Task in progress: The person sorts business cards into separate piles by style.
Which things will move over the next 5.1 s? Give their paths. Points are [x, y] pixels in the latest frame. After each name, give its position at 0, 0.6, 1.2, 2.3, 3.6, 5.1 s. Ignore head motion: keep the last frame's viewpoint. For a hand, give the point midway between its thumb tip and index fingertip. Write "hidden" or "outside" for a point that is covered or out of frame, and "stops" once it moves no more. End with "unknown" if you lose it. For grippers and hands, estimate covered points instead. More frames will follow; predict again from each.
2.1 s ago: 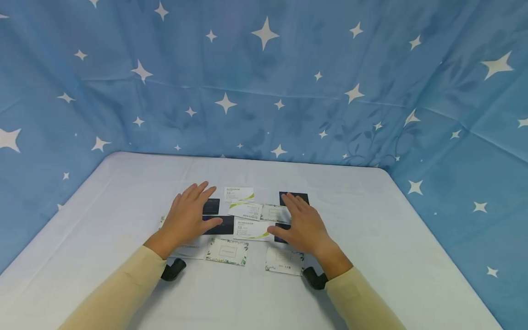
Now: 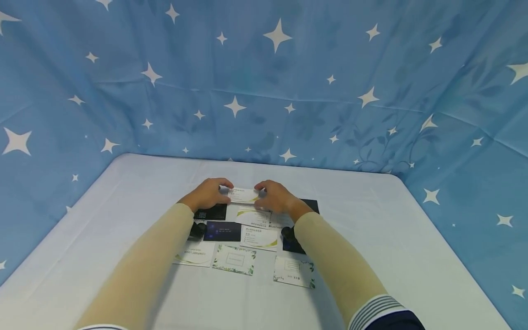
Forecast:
white business card with yellow-green swoosh: [243, 195] [215, 188] [205, 189] [206, 187] [206, 187] hidden
white business card with yellow-green swoosh: [252, 216] [252, 216] [252, 216] [252, 216] [252, 216] [227, 197]
left hand: [235, 194] [207, 184] [197, 187] [198, 181] [248, 216] [220, 194]
right hand: [258, 195] [231, 186] [220, 188] [223, 184] [266, 219] [242, 198]

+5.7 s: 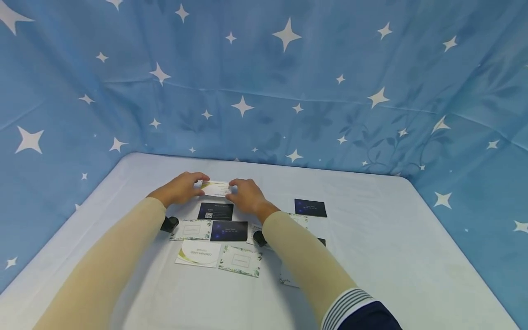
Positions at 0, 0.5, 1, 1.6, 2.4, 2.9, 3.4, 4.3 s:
white business card with yellow-green swoosh: [252, 234] [252, 234] [252, 234] [252, 234] [252, 234] [252, 234] [252, 234] [268, 239]
left hand: [210, 186] [206, 185] [206, 186] [205, 185] [224, 187] [250, 221] [260, 236] [260, 235]
right hand: [231, 189] [227, 187] [226, 188] [227, 187] [243, 186] [268, 224] [274, 242] [275, 240]

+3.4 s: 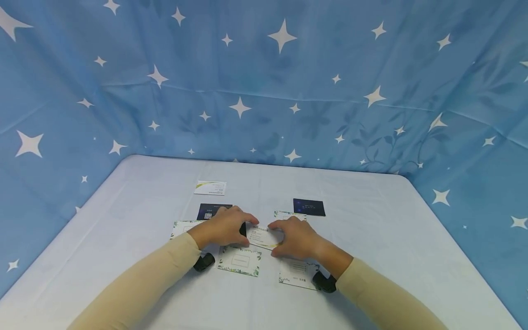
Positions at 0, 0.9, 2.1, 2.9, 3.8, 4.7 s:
white business card with yellow-green swoosh: [263, 237] [263, 237] [235, 207] [213, 188] stops
left hand: [258, 236] [258, 235] [227, 204] [206, 185] stops
right hand: [273, 241] [274, 240] [254, 209] [231, 188] stops

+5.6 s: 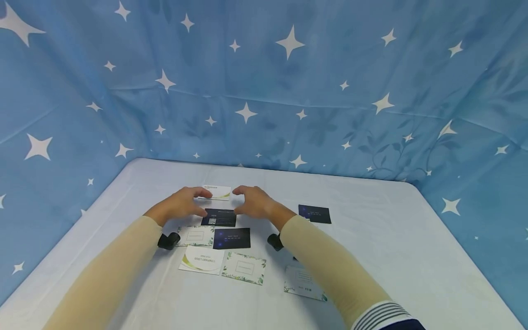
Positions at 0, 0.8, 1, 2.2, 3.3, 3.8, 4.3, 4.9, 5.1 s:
dark business card with QR code: [219, 217] [220, 217] [220, 217] [245, 196] stops
left hand: [213, 205] [214, 217] [214, 217] [239, 195] [240, 195] [240, 195] [237, 200] [229, 232] [228, 235]
right hand: [236, 202] [235, 218] [235, 218] [259, 196] [261, 196] [261, 195] [257, 201] [248, 229] [247, 235]

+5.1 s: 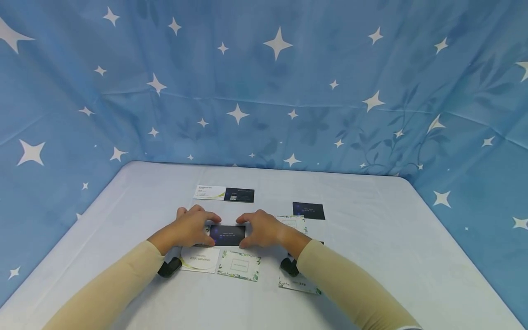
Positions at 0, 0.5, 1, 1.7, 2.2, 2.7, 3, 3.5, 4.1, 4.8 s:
navy business card with purple pattern: [227, 236] [227, 236] [228, 235] [229, 234] [234, 221] [239, 200] [239, 194] stops
left hand: [221, 235] [221, 236] [222, 236] [224, 237] [226, 222] [232, 200] [233, 194] stops
right hand: [240, 235] [241, 236] [243, 233] [243, 234] [247, 222] [251, 202] [252, 196] stops

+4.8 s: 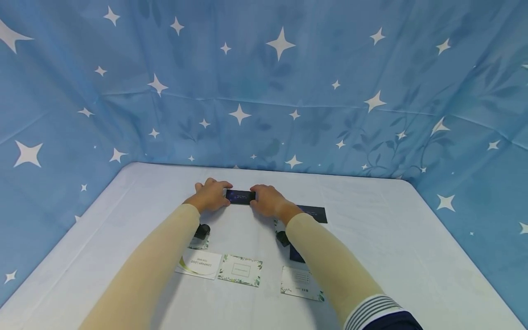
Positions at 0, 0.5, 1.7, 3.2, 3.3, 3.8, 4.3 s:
navy business card with purple pattern: [296, 255] [296, 255] [296, 255] [311, 253] [312, 253] [313, 250] [306, 239]
left hand: [235, 195] [247, 197] [298, 252] [299, 253] [300, 253] [302, 248] [293, 237]
right hand: [254, 196] [266, 200] [310, 251] [317, 251] [317, 251] [316, 246] [316, 239]

